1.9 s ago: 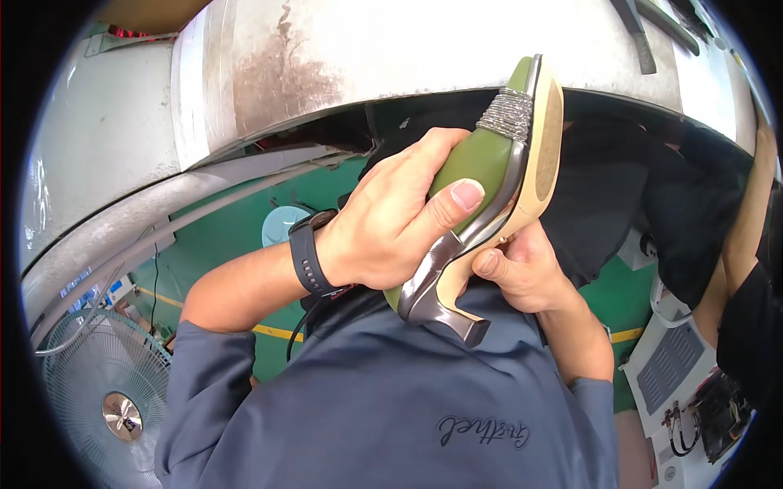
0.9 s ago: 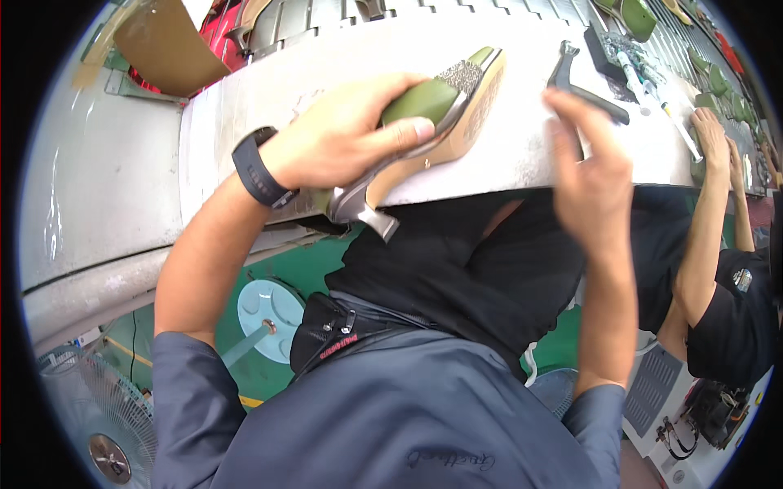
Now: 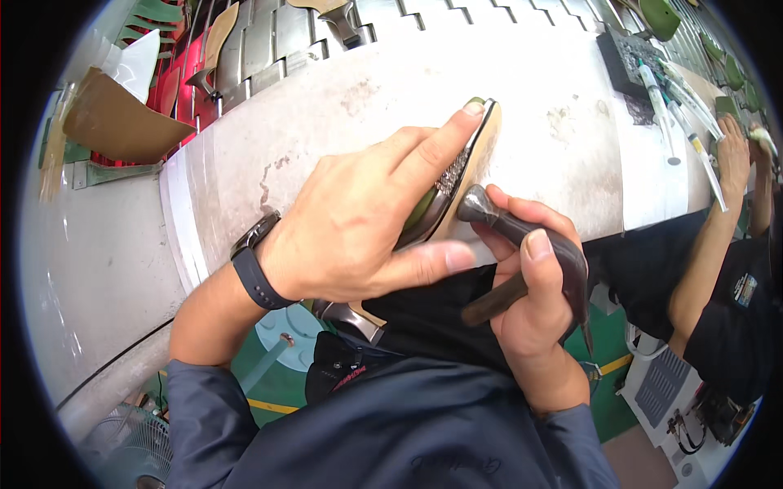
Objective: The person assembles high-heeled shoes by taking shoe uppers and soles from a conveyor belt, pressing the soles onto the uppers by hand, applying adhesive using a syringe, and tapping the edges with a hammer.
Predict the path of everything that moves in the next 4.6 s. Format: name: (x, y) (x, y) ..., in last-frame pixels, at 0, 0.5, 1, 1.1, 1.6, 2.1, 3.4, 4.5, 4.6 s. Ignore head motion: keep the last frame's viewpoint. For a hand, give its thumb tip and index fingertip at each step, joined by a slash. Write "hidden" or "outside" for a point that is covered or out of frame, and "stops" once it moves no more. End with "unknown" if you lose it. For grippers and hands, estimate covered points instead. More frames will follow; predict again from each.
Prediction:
green-lasted high-heeled shoe with silver straps: (428, 214) (429, 212) (437, 212) (437, 216) (425, 207) (420, 228) (406, 211) (433, 194) (435, 190)
black cobbler's hammer: (544, 251) (562, 245) (599, 117) (589, 183) (482, 321) (489, 310) (469, 321) (603, 93) (585, 94)
left hand: (453, 245)/(466, 108) (435, 258)/(466, 110) (430, 253)/(459, 102) (426, 251)/(458, 101) (428, 234)/(463, 96) (428, 175)/(433, 147) (412, 139)/(418, 128) (449, 217)/(440, 108) (450, 218)/(445, 102)
right hand: (533, 236)/(513, 196) (498, 246)/(501, 187) (541, 100)/(528, 76) (535, 176)/(524, 134) (432, 287)/(444, 246) (442, 315)/(472, 257) (411, 307)/(416, 262) (544, 62)/(532, 57) (539, 67)/(530, 66)

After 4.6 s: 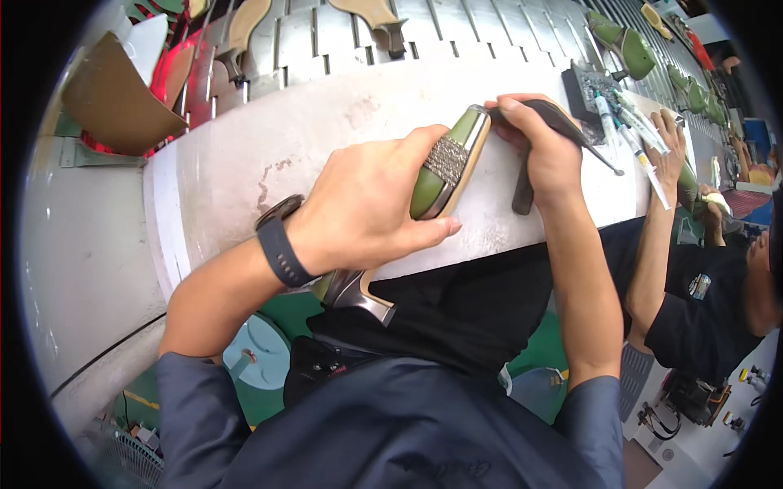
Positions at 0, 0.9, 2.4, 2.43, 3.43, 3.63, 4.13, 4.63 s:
green-lasted high-heeled shoe with silver straps: (428, 196) (337, 203) (346, 211) (342, 210) (354, 215) (356, 213) (364, 220) (359, 210)
black cobbler's hammer: (551, 122) (633, 415) (445, 336) (444, 341) (445, 203) (423, 166) (399, 115) (473, 171)
left hand: (440, 220)/(442, 123) (468, 264)/(549, 168) (386, 274)/(375, 253) (385, 273)/(374, 252) (396, 286)/(382, 263) (401, 300)/(389, 275) (411, 317)/(401, 284) (400, 278)/(393, 257)
right hand: (516, 100)/(508, 98) (611, 429)/(629, 299) (434, 347)/(430, 303) (432, 349)/(427, 306) (440, 219)/(440, 204) (420, 181)/(425, 174) (391, 136)/(401, 137) (442, 189)/(430, 181)

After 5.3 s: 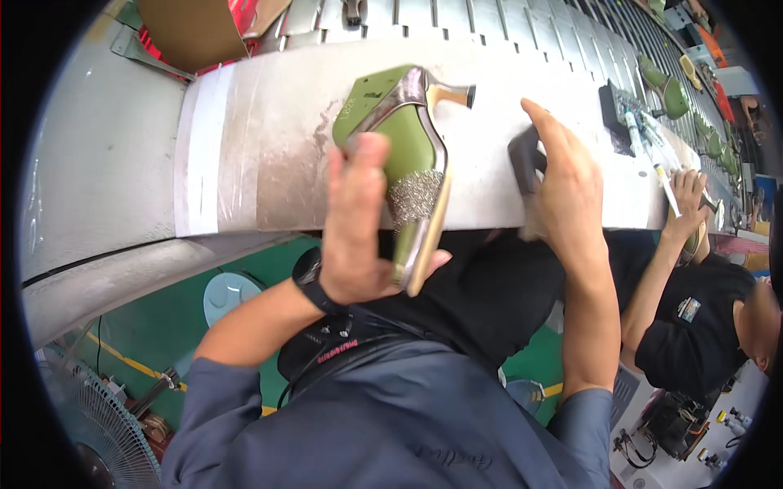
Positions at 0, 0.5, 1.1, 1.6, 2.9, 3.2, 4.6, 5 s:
green-lasted high-heeled shoe with silver straps: (401, 153) (443, 173) (554, 14) (570, 22) stops
black cobbler's hammer: (526, 165) (588, 165) stops
green-lasted shoe upper with silver straps: hidden outside outside outside outside outside (301, 132) (293, 141)
tan sole with silver heel: hidden (274, 3) (274, 3) (274, 3) (424, 61) (420, 70) (505, 91) (508, 96)
tan sole with silver heel: (354, 10) (354, 10) (354, 10) outside outside outside hidden hidden
left hand: (436, 241)/(390, 153) (303, 121)/(376, 89) (399, 176)/(399, 135) outside outside outside (271, 198)/(236, 140) (277, 202)/(255, 171)
right hand: (535, 152)/(530, 111) (563, 193)/(504, 147) (557, 15)/(573, 17) (449, 58)/(448, 58) (436, 68)/(440, 46) (435, 82)/(437, 60) (512, 121)/(528, 95) (515, 96)/(511, 136)

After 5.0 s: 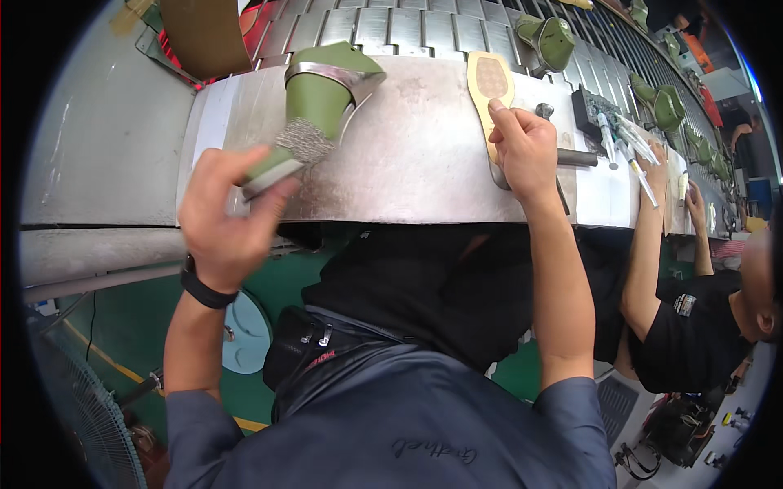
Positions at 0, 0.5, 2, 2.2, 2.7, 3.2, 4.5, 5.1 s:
green-lasted shoe upper with silver straps: (313, 116) (363, 154) (297, 94) (314, 96) (382, 157) (445, 151) (322, 114) (375, 110)
tan sole with silver heel: (492, 108) (505, 169) (460, 198) (458, 194) (501, 184) (531, 165) (374, 238) (352, 184)
left hand: (287, 183)/(274, 150) (379, 240)/(397, 226) (480, 217)/(491, 66) (483, 163)/(493, 71) (456, 52)/(520, 53) (486, 8)/(543, 41) (343, 114)/(331, 87) (329, 145)/(315, 118)
right hand: (494, 102)/(493, 138) (521, 226)/(524, 223) (439, 229)/(406, 224) (440, 225)/(407, 220) (509, 190)/(453, 176) (538, 147)/(482, 154) (364, 256)/(385, 247) (376, 190)/(396, 183)

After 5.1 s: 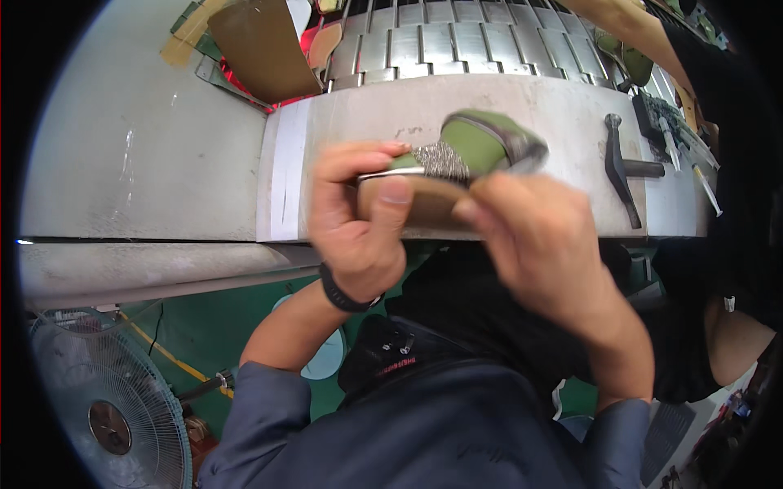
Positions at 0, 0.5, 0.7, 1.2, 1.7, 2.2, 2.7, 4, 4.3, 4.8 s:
green-lasted shoe upper with silver straps: (471, 149) (483, 135) (484, 131) (466, 158) (475, 193) (464, 188) (463, 183) (500, 184) (498, 187) (508, 170)
tan sole with silver heel: (434, 202) (461, 198) (466, 196) (474, 197) (508, 217) (494, 206) (493, 199) (535, 196) (533, 200) (540, 187)
left hand: (418, 174)/(402, 146) (443, 190)/(447, 159) (449, 186)/(454, 159) (534, 115)/(518, 90) (501, 114)/(524, 112) (461, 64)/(523, 123) (494, 82)/(510, 98) (546, 73)/(545, 92) (546, 75)/(546, 94) (504, 56)/(512, 62)
right hand: (465, 216)/(484, 210) (487, 192)/(497, 180) (488, 189)/(497, 178) (576, 164)/(568, 150) (522, 179)/(530, 147) (515, 171)/(513, 136) (518, 125)/(511, 95) (519, 121)/(519, 121) (519, 134)/(518, 132) (506, 109)/(526, 107)

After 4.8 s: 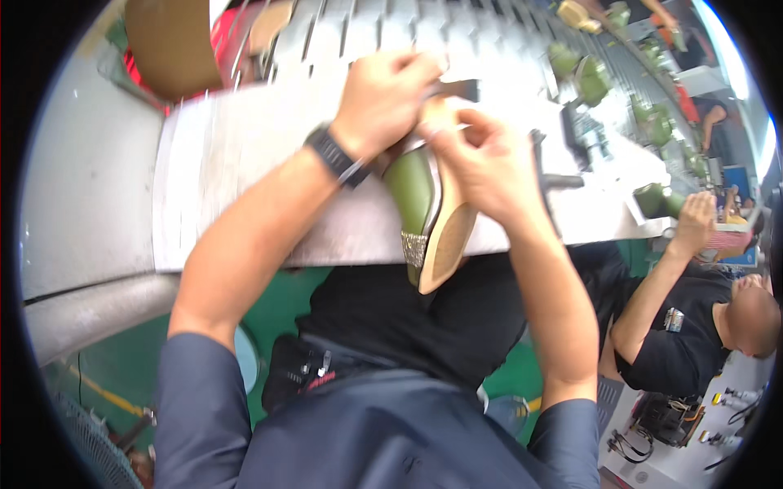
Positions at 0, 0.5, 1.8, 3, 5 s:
black cobbler's hammer: (546, 181) (546, 181) (546, 181) (546, 181) (563, 185)
green-lasted shoe upper with silver straps: (416, 189) (419, 173) (405, 181) (446, 179) (468, 183)
tan sole with silver heel: (450, 208) (419, 215) (405, 231) (454, 206) (479, 193)
left hand: (424, 65)/(432, 71) (400, 236)/(405, 169) (400, 235)/(411, 186) (439, 213)/(449, 143) (456, 211)/(490, 126)
right hand: (420, 125)/(439, 120) (437, 211)/(448, 169) (438, 210)/(451, 195) (456, 205)/(467, 143) (532, 188)/(523, 164)

